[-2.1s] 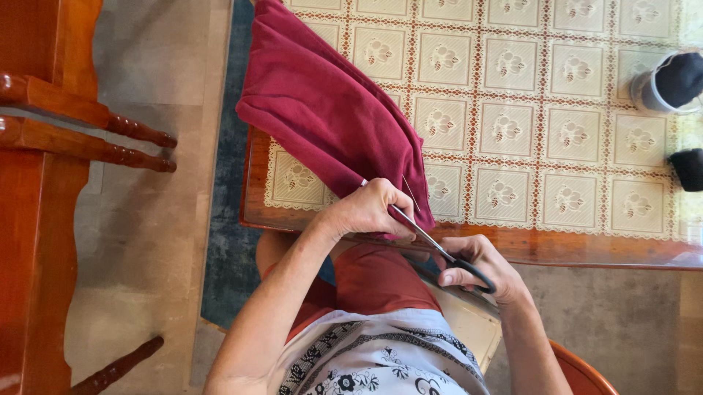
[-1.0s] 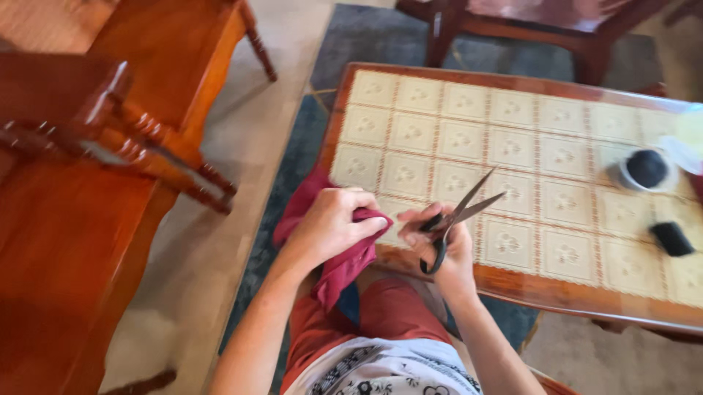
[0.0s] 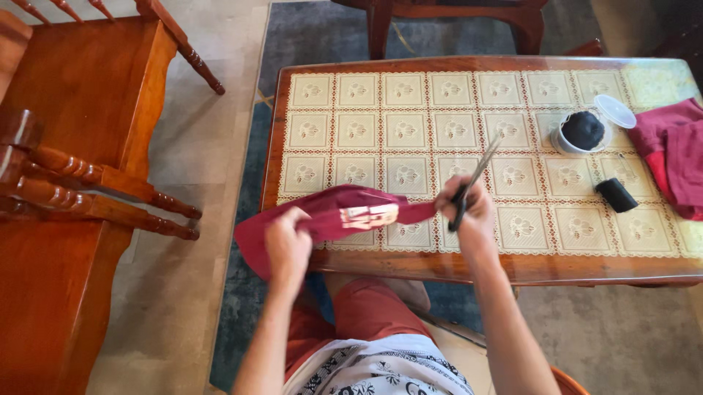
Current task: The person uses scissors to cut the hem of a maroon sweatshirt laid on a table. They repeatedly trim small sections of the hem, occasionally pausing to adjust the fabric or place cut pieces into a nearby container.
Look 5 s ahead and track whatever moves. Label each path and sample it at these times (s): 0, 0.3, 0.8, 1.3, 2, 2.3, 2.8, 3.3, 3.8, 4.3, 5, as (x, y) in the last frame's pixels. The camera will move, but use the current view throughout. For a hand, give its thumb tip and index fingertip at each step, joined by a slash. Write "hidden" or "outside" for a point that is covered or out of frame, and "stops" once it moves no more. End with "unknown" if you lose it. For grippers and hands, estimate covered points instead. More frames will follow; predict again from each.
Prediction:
maroon sweatshirt with lettering: (330, 217) (342, 222) (351, 172) (355, 175) (356, 163) (353, 159) (352, 142) (335, 147) (347, 145) (350, 149) (353, 150)
black-handled scissors: (468, 189) (465, 240) (464, 238) (473, 238) (465, 253) (459, 246) (445, 210) (451, 216) (447, 246) (424, 256) (427, 259)
left hand: (302, 225)/(307, 214) (378, 151)/(376, 147) (328, 207)/(322, 192) (354, 239)/(343, 239) (406, 258)/(418, 262) (409, 234)/(412, 209) (396, 190)/(392, 188) (400, 217)/(403, 221) (413, 226)/(410, 227) (412, 231)/(411, 239) (415, 237)/(410, 245)
right hand: (440, 208)/(450, 189) (439, 265)/(446, 245) (445, 252)/(452, 239) (448, 247)/(462, 237) (428, 254)/(446, 249) (425, 253)/(439, 245) (414, 213)/(431, 206) (418, 221)/(434, 215) (426, 247)/(434, 241) (407, 264)/(418, 264) (410, 256)/(410, 262)

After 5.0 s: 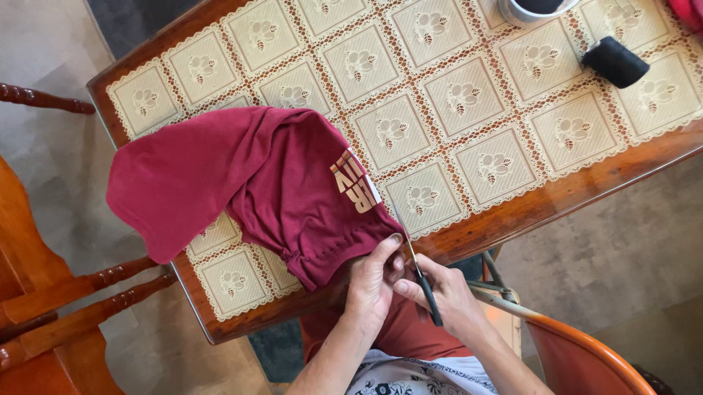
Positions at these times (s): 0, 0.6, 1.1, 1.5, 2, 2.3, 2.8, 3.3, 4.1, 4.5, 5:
maroon sweatshirt with lettering: (264, 176) (262, 181) (261, 182) (258, 181) (258, 181) (250, 180) (244, 179) (248, 179) stops
black-handled scissors: (417, 269) (414, 262) (413, 257) (411, 254) (410, 251) (410, 245) (425, 244) (423, 260) (420, 251) (419, 249) (425, 247)
left hand: (394, 239)/(393, 251) (398, 240)/(395, 256) (398, 240)/(394, 252) (395, 237)/(389, 249) (397, 240)/(395, 247) (382, 237)/(387, 248) (377, 233)/(382, 241) (380, 236)/(391, 241) (387, 238)/(390, 239) stops
right hand: (395, 284)/(401, 274) (394, 280)/(398, 281) (396, 271)/(399, 277) (402, 269)/(398, 274) (396, 265)/(397, 273) (406, 255)/(398, 269) (419, 269)/(418, 248) (419, 292)/(441, 279) (414, 281)/(418, 267) (414, 279)/(426, 272) (423, 272)/(441, 271)

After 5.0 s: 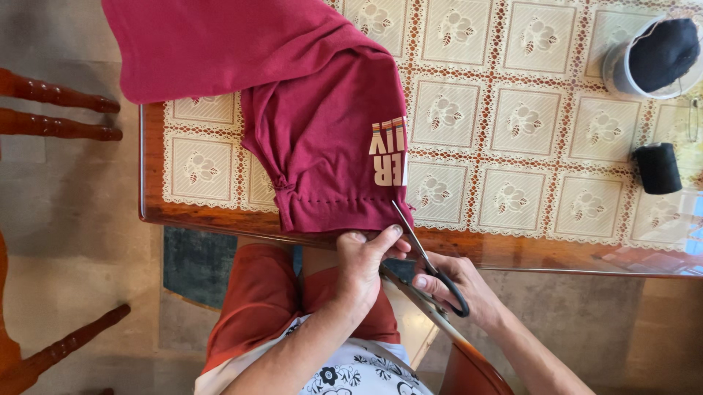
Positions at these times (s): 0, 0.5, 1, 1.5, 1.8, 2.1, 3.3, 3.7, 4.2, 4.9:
maroon sweatshirt with lettering: (291, 86) (293, 90) (295, 93) (293, 93) (292, 92) (294, 80) (308, 93) stops
black-handled scissors: (424, 256) (421, 254) (423, 255) (423, 256) (421, 254) (420, 258) (405, 261) (406, 262) (402, 260) (408, 256)
left hand: (397, 230)/(399, 235) (400, 236)/(401, 240) (399, 238)/(402, 244) (398, 237)/(401, 242) (398, 234)/(400, 242) (390, 228)/(391, 232) (396, 239)/(394, 247) (396, 239)/(393, 251) (397, 238)/(393, 248) (395, 240)/(397, 244)
right hand: (414, 279)/(422, 284) (414, 283)/(407, 273) (414, 286)/(412, 275) (409, 278)/(407, 268) (407, 278)/(406, 268) (406, 286)/(408, 280) (374, 275)/(394, 270) (375, 283)/(396, 273) (372, 277)/(392, 269) (375, 278)/(400, 266)

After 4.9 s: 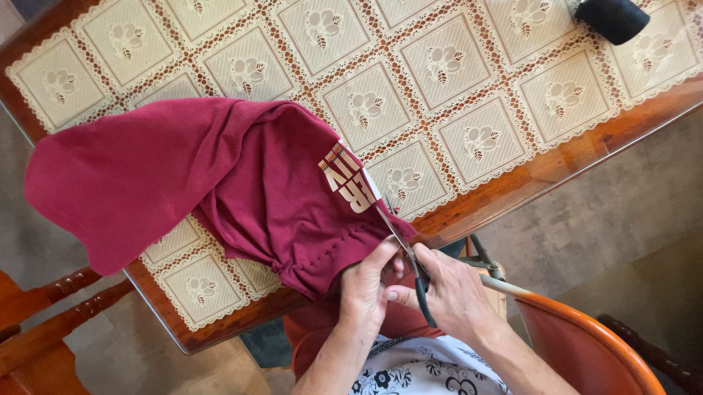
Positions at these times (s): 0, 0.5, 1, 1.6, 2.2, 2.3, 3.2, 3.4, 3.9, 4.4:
maroon sweatshirt with lettering: (236, 176) (234, 178) (228, 175) (208, 175) (213, 176) (212, 177) (219, 183) (224, 183) (234, 175) (236, 175)
black-handled scissors: (409, 255) (409, 253) (404, 242) (424, 187) (426, 203) (422, 185) (446, 181) (451, 181) (437, 143) (455, 141)
left hand: (394, 242)/(399, 242) (389, 238)/(394, 243) (375, 209)/(379, 214) (378, 212)/(381, 218) (357, 190)/(362, 198) (354, 193)/(361, 202) (407, 218)/(399, 201) (408, 214)/(408, 206) (416, 193)/(419, 191) (422, 193)/(421, 189)
right hand: (386, 296)/(409, 266) (390, 285)/(416, 266) (392, 279)/(404, 240) (393, 217)/(407, 175) (409, 214)/(414, 200) (419, 207)/(411, 184) (418, 197)/(420, 167) (422, 197)/(454, 158) (451, 147)/(449, 116) (521, 12)/outside

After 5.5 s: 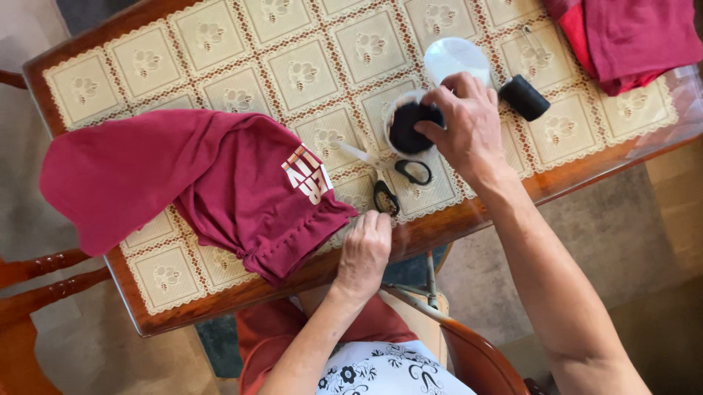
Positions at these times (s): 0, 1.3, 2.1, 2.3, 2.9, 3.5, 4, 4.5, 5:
clear plastic container with hinged lid: (412, 126) (403, 134) (403, 134) (403, 134) (401, 130) (410, 144) (410, 144) (404, 142) (402, 143)
round black pincushion: (413, 126) (497, 63) stops
black thread spool: (524, 98) (524, 98) (602, 136) (521, 130) (491, 134) stops
left hand: (382, 230)/(386, 223) (383, 156)/(380, 149) (391, 156)/(391, 152) (402, 152)/(403, 149) (391, 112)/(388, 111) (404, 130)/(399, 125) (408, 128)/(409, 118) (398, 118)/(396, 115) (388, 127)/(390, 126)
right hand: (419, 125)/(426, 100) (384, 142)/(391, 130) (579, 139)/(614, 110) (499, 139)/(523, 114) (531, 128)/(563, 101) (478, 134)/(475, 129) (417, 123)/(433, 112) (413, 166)/(416, 139) (417, 157)/(424, 154)

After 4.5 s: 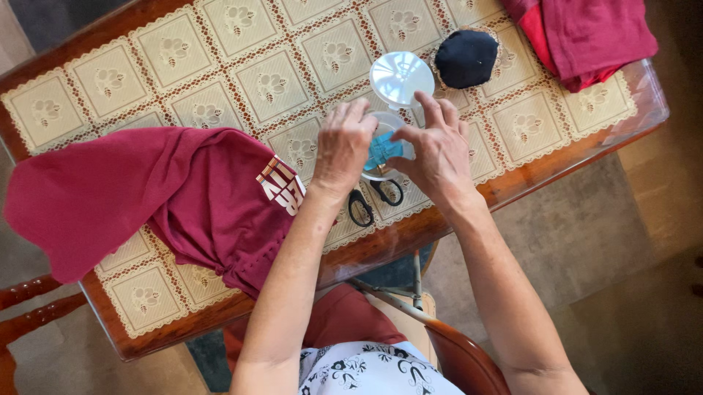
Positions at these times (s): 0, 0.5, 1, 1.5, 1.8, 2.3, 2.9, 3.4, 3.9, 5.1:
maroon sweatshirt with lettering: (176, 195) (176, 195) (176, 195) (176, 195) (176, 195) (165, 205) (183, 183) (164, 209) (164, 211) (198, 232)
black-handled scissors: (368, 191) (368, 191) (368, 191) (368, 191) (368, 191) (359, 178) (342, 189) (333, 214) (332, 279) (304, 251)
clear plastic container with hinged lid: (381, 146) (379, 147) (382, 145) (388, 129) stops
black thread spool: (450, 150) (450, 150) (450, 152) (429, 112) stops
left hand: (374, 122)/(372, 120) (365, 131)/(366, 131) (358, 134)/(367, 126) (368, 130)/(365, 119) (350, 146)/(350, 143) (271, 273)/(261, 260) (306, 267)/(337, 263) (300, 251)/(314, 251) (280, 293)/(281, 289) (207, 308)/(192, 311)
right hand: (391, 170)/(393, 143) (395, 160)/(402, 157) (431, 160)/(453, 125) (424, 124)/(443, 113) (447, 135)/(453, 123) (363, 205)/(374, 193) (330, 216)/(337, 164) (311, 253)/(323, 204) (307, 286)/(322, 261) (301, 278)/(301, 263)

